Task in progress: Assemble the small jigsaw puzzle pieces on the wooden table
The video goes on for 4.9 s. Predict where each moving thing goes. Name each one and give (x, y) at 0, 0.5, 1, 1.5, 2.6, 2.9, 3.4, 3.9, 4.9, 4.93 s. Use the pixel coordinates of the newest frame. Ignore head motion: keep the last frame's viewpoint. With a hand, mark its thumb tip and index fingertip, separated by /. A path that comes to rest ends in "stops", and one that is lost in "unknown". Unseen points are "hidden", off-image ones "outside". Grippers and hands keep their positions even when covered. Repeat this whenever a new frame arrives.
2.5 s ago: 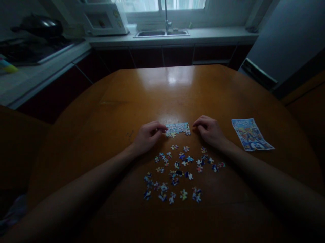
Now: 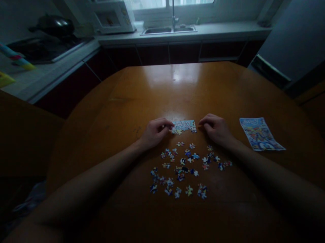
left hand: (168, 127)/(173, 128) (169, 127)/(174, 128) (169, 128)/(174, 128) (171, 129)/(175, 130) (176, 134)/(182, 135) (174, 132)/(179, 132) (172, 131)/(177, 132) (172, 131)/(177, 133) stops
right hand: (205, 124)/(200, 127) (205, 124)/(200, 127) (205, 125)/(200, 127) (205, 125)/(200, 127) (197, 130)/(191, 130) (194, 139)/(186, 137) (175, 190)/(167, 184) (174, 206)/(165, 195) (206, 127)/(200, 127) (210, 124)/(204, 124)

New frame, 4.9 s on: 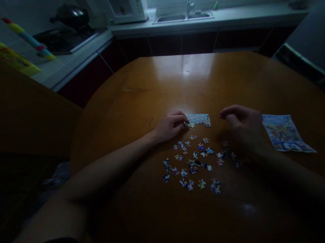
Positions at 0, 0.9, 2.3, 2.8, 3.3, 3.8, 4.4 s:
left hand: (182, 123)/(189, 125) (191, 132)/(186, 136) (186, 123)/(186, 131) (186, 122)/(185, 130) (186, 121)/(186, 130) (187, 124)/(189, 125) (182, 124)/(191, 124)
right hand: (228, 117)/(221, 118) (226, 115)/(219, 116) (224, 115)/(218, 115) (222, 115)/(216, 115) (222, 115)/(216, 116) (222, 116)/(215, 117) (214, 122)/(208, 127)

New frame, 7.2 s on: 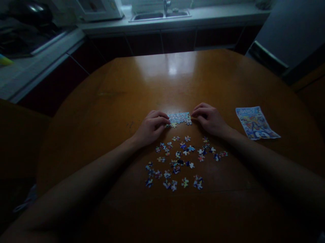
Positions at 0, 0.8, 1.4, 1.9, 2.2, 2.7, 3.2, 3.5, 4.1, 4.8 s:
yellow-green jigsaw piece: (185, 182) hidden hidden (183, 124) stops
right hand: (197, 116)/(192, 119) (186, 183)/(185, 181) (193, 180)/(189, 186) (185, 122)/(183, 126) (183, 121)/(180, 125) (184, 128)/(183, 127) (185, 128)/(183, 126) (184, 129)/(183, 127) (184, 129)/(185, 127) (186, 121)/(186, 122)

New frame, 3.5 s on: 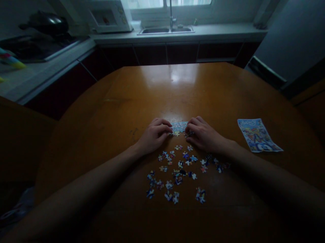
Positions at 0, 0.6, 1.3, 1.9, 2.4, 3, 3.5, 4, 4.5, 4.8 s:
right hand: (188, 138)/(186, 135) (187, 138)/(188, 136) (189, 130)/(189, 131) (189, 131)/(189, 133) (194, 131)/(187, 135) (194, 129)/(187, 134) (194, 130)/(186, 134) (195, 129)/(188, 134) (200, 120)/(195, 123) (201, 119)/(197, 121)

